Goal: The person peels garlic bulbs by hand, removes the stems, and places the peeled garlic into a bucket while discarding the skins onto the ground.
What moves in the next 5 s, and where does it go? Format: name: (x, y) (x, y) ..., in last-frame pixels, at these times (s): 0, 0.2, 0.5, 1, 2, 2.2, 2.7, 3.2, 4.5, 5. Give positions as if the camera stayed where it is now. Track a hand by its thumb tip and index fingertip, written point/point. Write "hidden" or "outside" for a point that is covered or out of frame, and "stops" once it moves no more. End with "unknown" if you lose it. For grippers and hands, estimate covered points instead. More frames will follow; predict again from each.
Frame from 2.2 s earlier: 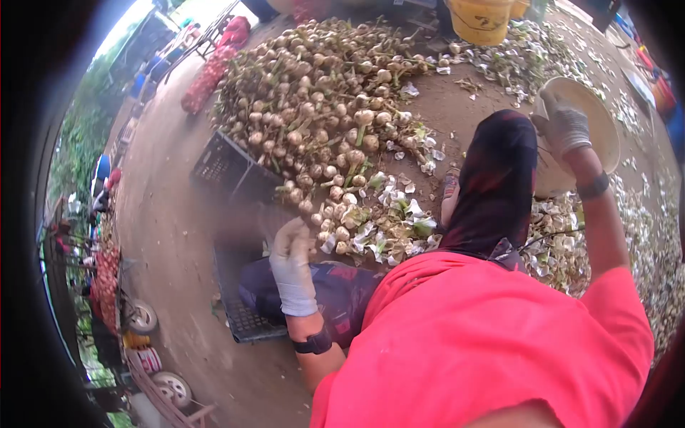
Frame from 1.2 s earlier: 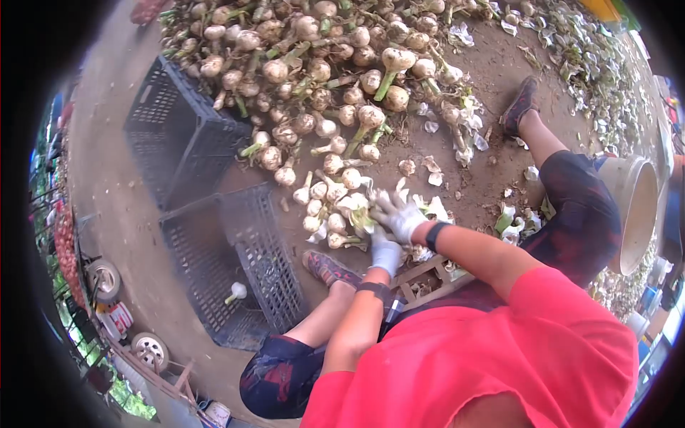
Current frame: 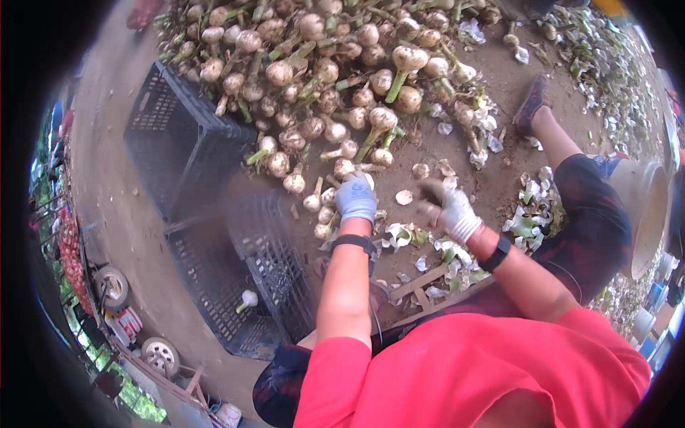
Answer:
garlic bulb with green stem: (362, 182) (379, 187) (420, 306) (443, 397) (414, 373) (397, 353) (396, 340) (389, 383) (417, 399) (330, 413)
left hand: (378, 191)/(355, 178) (385, 203)/(367, 179) (429, 323)/(407, 274) (449, 389)/(445, 403) (394, 378)/(415, 347) (369, 350)/(396, 336) (412, 352)/(383, 329) (369, 387)/(390, 368) (389, 383)/(412, 379) (293, 420)/(310, 418)
right hand: (419, 205)/(420, 182) (429, 211)/(425, 192) (436, 327)/(423, 281) (449, 396)/(440, 387) (447, 383)/(433, 376) (516, 320)/(516, 296) (412, 348)/(416, 338) (475, 323)/(471, 313) (454, 395)/(435, 405) (490, 336)/(481, 327)

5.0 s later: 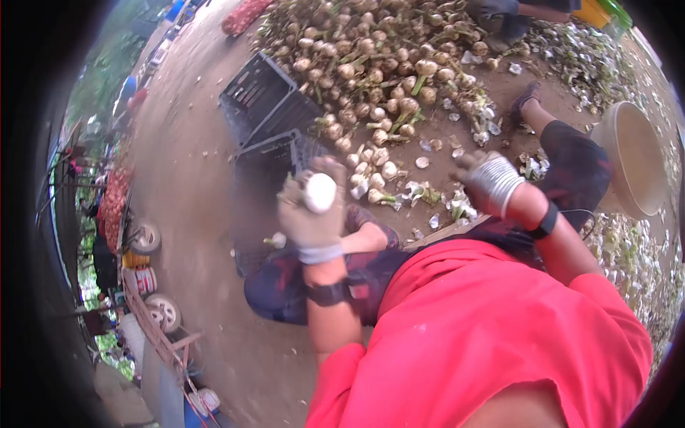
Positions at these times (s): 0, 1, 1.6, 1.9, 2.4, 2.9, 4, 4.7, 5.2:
garlic bulb with green stem: hidden hidden hidden hidden hidden (408, 150) (448, 188) (454, 192) (438, 180)
right hand: (471, 192)/(460, 181) (478, 55)/outside unknown

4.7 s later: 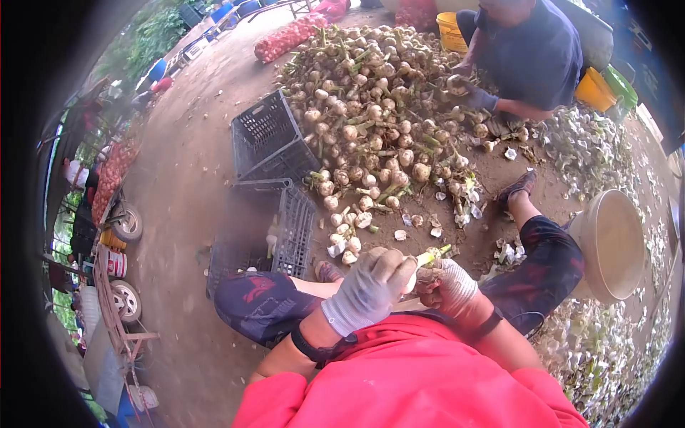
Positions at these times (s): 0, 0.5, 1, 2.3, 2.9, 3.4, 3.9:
garlic bulb with green stem: (410, 274) (399, 261) (382, 253) (369, 250) (374, 255) (336, 253) (358, 257)
left hand: (399, 286)/(415, 262) (379, 244)/(398, 241) (371, 235)/(390, 238) (375, 241)/(367, 237) (368, 240)/(371, 229) (317, 231)/(346, 204) (351, 234)/(375, 226)
right hand: (417, 269)/(426, 276) (408, 274)/(401, 271) (386, 294)/(379, 295) (385, 257)/(389, 258) (387, 262)/(387, 253) (393, 307)/(382, 297) (381, 261)/(372, 242)

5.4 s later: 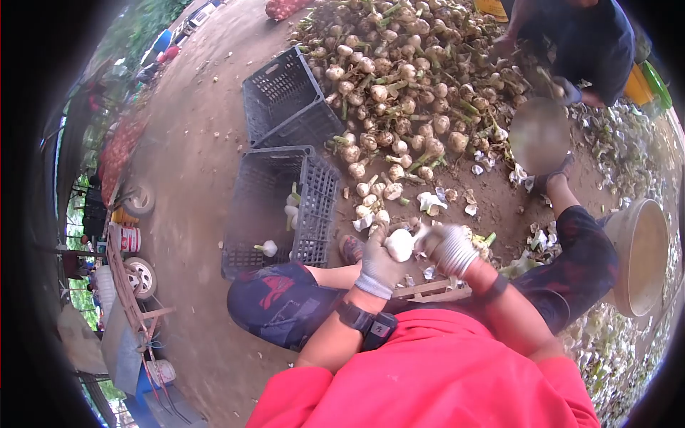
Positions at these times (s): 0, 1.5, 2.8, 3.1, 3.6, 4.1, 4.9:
garlic bulb with pale stem: hidden (446, 240) (422, 232) (428, 242) (433, 252) (396, 231) (397, 272)
left hand: (385, 224)/(403, 225) (464, 264)/(474, 219) (437, 267)/(426, 222) (443, 282)/(430, 241) (422, 292)/(419, 250) (382, 236)/(389, 237) (388, 292)/(393, 282)
right hand: (422, 246)/(418, 245) (480, 234)/(474, 239) (446, 285)/(451, 260) (463, 268)/(453, 270) (469, 291)/(467, 300) (446, 287)/(455, 245) (449, 267)/(451, 271)

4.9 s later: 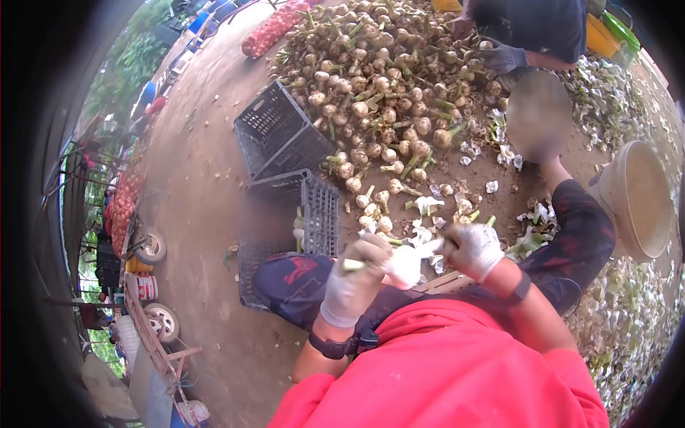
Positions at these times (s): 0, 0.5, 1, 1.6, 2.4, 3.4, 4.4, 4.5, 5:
garlic bulb with pale stem: (402, 265) (273, 232) (282, 231) hidden hidden hidden hidden hidden hidden
garlic bulb with long stem: hidden hidden hidden (427, 206) (445, 262) (442, 285) (399, 266) (410, 275) (415, 281)
left hand: (386, 269)/(389, 260) (241, 246)/(250, 234) (392, 228)/(388, 218) (439, 223)/(428, 189) (449, 280)/(442, 239) (449, 306)/(446, 261) (414, 275)/(397, 238) (425, 287)/(415, 244) (415, 271)/(426, 253)
right hand: (445, 245)/(449, 250) (458, 241)/(442, 218) (460, 247)/(450, 230) (451, 189)/(440, 202) (484, 257)/(464, 263) (461, 277)/(455, 271) (435, 264)/(430, 255) (425, 268)/(422, 277) (444, 285)/(433, 288)

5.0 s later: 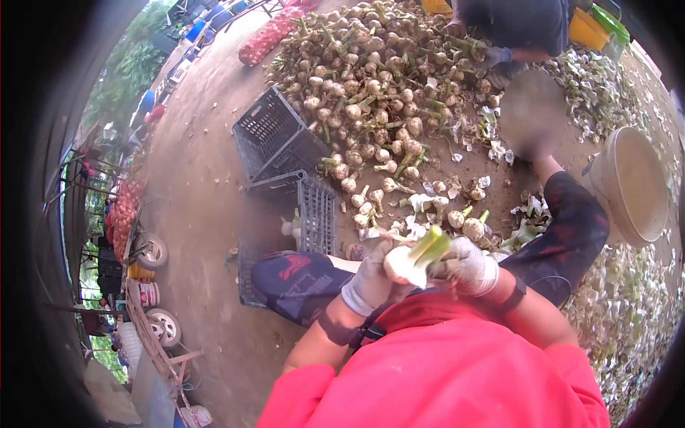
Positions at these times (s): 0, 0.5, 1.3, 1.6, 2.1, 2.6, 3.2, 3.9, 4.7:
garlic bulb with long stem: (402, 264) (410, 270) (389, 259) (396, 254) (398, 255) (346, 246) (365, 229) (631, 148) hidden
small garlic bulb: hidden hidden hidden hidden hidden hidden hidden (359, 195) (438, 232)
left hand: (400, 253)/(413, 239) (424, 288)/(417, 251) (394, 250)/(393, 241) (399, 252)/(400, 238) (400, 254)/(400, 243) (347, 244)/(347, 232) (349, 224)/(351, 219) (383, 198)/(378, 189) (440, 249)/(441, 208)
right hand: (430, 267)/(420, 272) (424, 287)/(420, 290) (401, 257)/(409, 253) (409, 254)/(414, 251) (413, 262)/(418, 260) (463, 324)/(471, 325) (425, 279)/(408, 243) (636, 154)/(643, 135) (450, 211)/(445, 228)

